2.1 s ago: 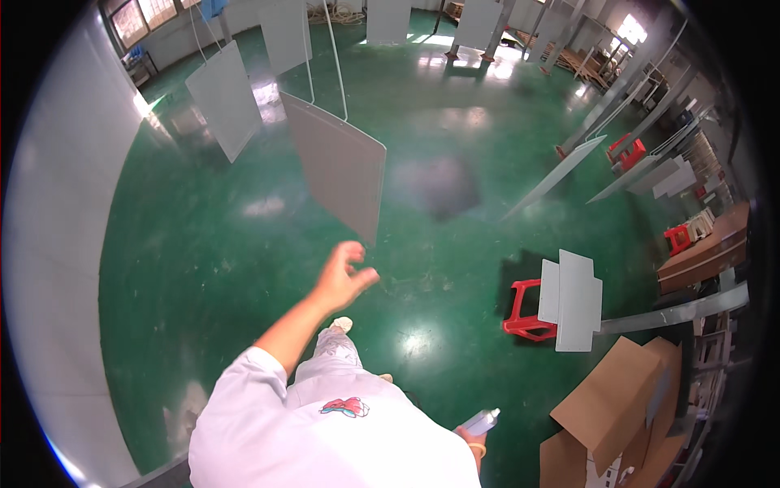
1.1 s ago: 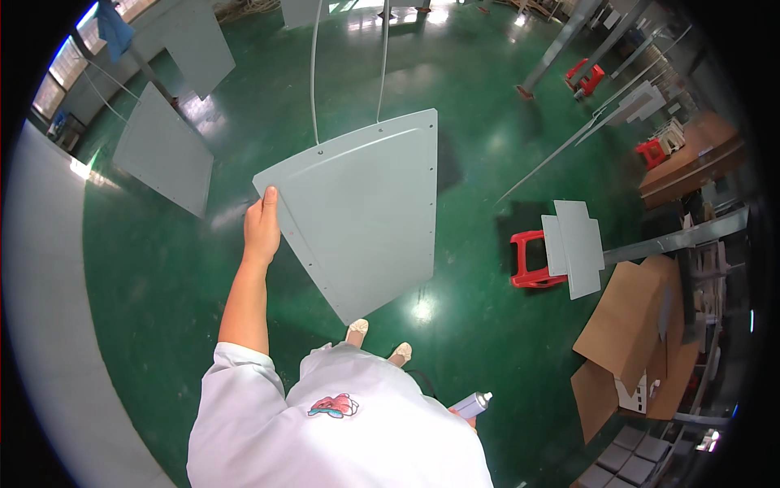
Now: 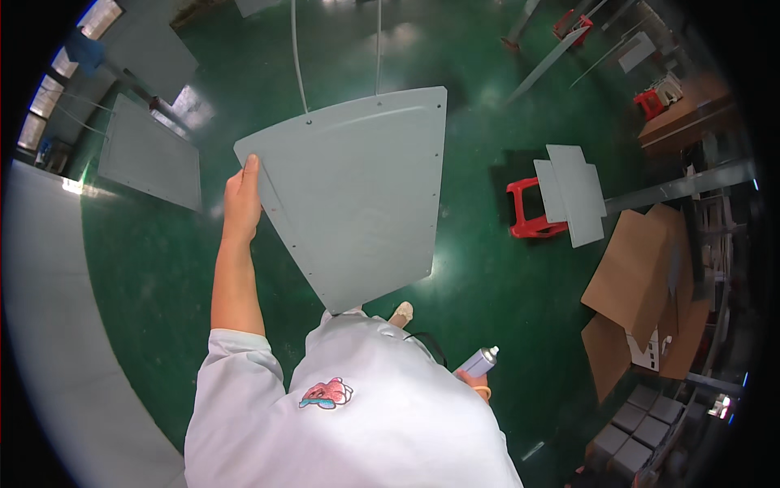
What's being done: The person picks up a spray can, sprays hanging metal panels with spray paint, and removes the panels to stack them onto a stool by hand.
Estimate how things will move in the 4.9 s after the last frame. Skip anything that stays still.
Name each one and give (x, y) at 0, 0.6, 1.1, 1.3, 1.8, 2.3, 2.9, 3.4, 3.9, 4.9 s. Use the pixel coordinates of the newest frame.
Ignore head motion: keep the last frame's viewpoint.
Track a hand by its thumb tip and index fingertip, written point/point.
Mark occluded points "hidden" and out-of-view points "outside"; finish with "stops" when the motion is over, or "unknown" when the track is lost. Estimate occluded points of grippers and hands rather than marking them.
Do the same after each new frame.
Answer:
spray paint can: (478, 364) (478, 367) (489, 381) (483, 387) (493, 394) (482, 362) (477, 313) (437, 349) (422, 357) (433, 345)
grey metal panel: (355, 195) (384, 180) (417, 176) (425, 163) (428, 134) (425, 100) stops
grey metal panel: (151, 155) (151, 155) (151, 155) (151, 155) (151, 155) (151, 155) (151, 155) (151, 155) (188, 157) (186, 225)
left hand: (250, 156)/(266, 178) (270, 137)/(288, 150) (301, 137)/(301, 132) (323, 128)/(321, 123) (340, 119)/(337, 120) (348, 195)/(343, 185) (190, 234)/(172, 233) (190, 188)/(167, 184) (162, 182)/(171, 198) (155, 224)/(170, 233)
right hand: (456, 372)/(476, 363) (457, 374)/(474, 368) (480, 374)/(491, 383) (471, 383)/(485, 391) (483, 388)/(493, 400) (470, 378)/(489, 368) (470, 302)/(468, 306) (410, 347)/(432, 347) (404, 351)/(429, 353) (413, 347)/(437, 339)

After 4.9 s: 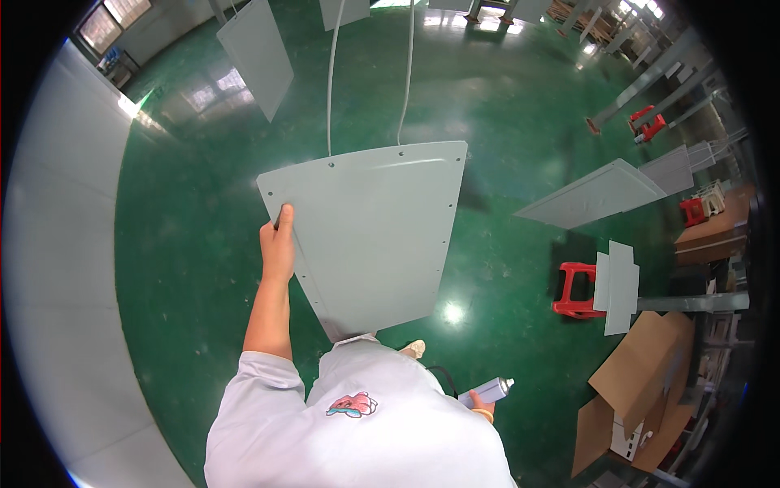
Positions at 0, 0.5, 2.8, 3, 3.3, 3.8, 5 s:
spray paint can: (486, 393) (475, 392) (402, 458) (415, 457) (406, 450) (401, 452) (435, 427)
grey metal panel: (368, 234) (394, 243) (471, 250) (462, 234) (463, 225) (510, 207) (510, 207)
left hand: (287, 204)/(296, 220) (320, 214)/(324, 223) (400, 201)/(398, 181) (391, 171)/(399, 170) (377, 161)/(395, 179) (395, 209)/(392, 209) (476, 483)/(497, 469)
right hand: (470, 391)/(488, 388) (464, 400)/(484, 394) (407, 451)/(403, 455) (408, 448)/(410, 460) (393, 445)/(402, 457) (404, 444)/(402, 436) (403, 421)/(423, 420)

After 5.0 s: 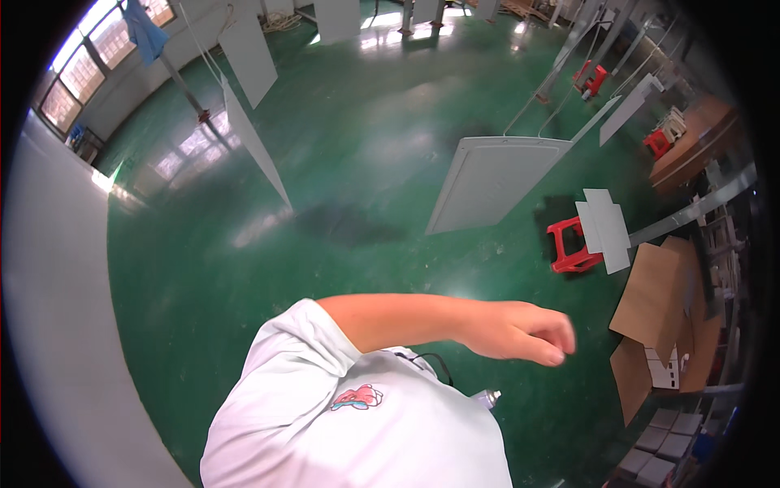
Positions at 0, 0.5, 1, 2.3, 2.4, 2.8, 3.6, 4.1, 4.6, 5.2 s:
spray paint can: (484, 400) (462, 372) (420, 347) (371, 349) (373, 351) (379, 364) (375, 369) (377, 358) (374, 360) (372, 367)
grey metal panel: (252, 140) (252, 140) (252, 140) (258, 184) (258, 188) (266, 191) (295, 185) (296, 185) (306, 185) (324, 198)
left hand: (554, 360)/(564, 352) (311, 354)/(305, 364) (241, 179)/(248, 184) (209, 152)/(225, 159) (208, 154)/(224, 162) (210, 156)/(226, 164) (235, 141)/(248, 151) (244, 140)/(259, 152) (255, 138)/(271, 150) (273, 148)/(285, 164)
right hand: (452, 403)/(470, 398) (445, 385)/(465, 378) (401, 352)/(423, 348) (349, 353)/(375, 351) (351, 356)/(377, 353) (357, 370)/(382, 368) (352, 374)/(376, 371) (354, 363)/(376, 358) (349, 364)/(372, 362) (350, 371)/(369, 372)

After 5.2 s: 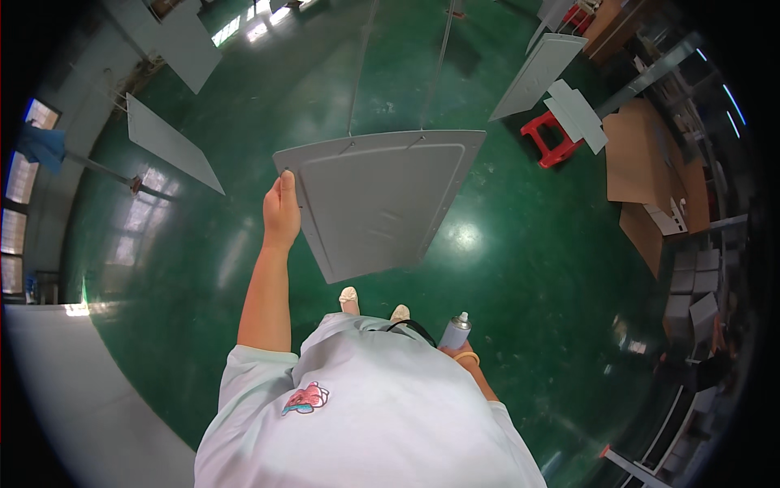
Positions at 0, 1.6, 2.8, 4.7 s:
spray paint can: (455, 334) (450, 341) (474, 355) (542, 305)
grey metal panel: (375, 201) (404, 196) (487, 148) (466, 106)
left hand: (284, 172)/(301, 184) (313, 121)/(325, 140) (415, 144)/(410, 161) (432, 158)/(418, 160)
right hand: (439, 348)/(453, 339) (432, 358)/(449, 347) (474, 368)/(484, 359) (541, 316)/(545, 322)

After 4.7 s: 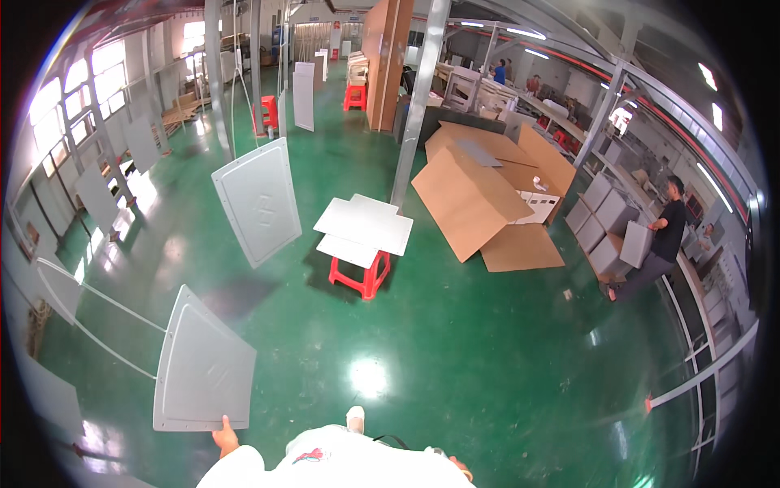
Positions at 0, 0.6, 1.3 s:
spray paint can: (435, 453) (487, 374) (464, 319)
grey metal panel: (205, 366) (189, 378) (197, 402)
left hand: (224, 417)/(218, 421) (250, 415)/(238, 421) (335, 423)/(336, 427)
right hand: (438, 465)/(452, 461) (478, 366)/(476, 373) (455, 319)/(463, 322)

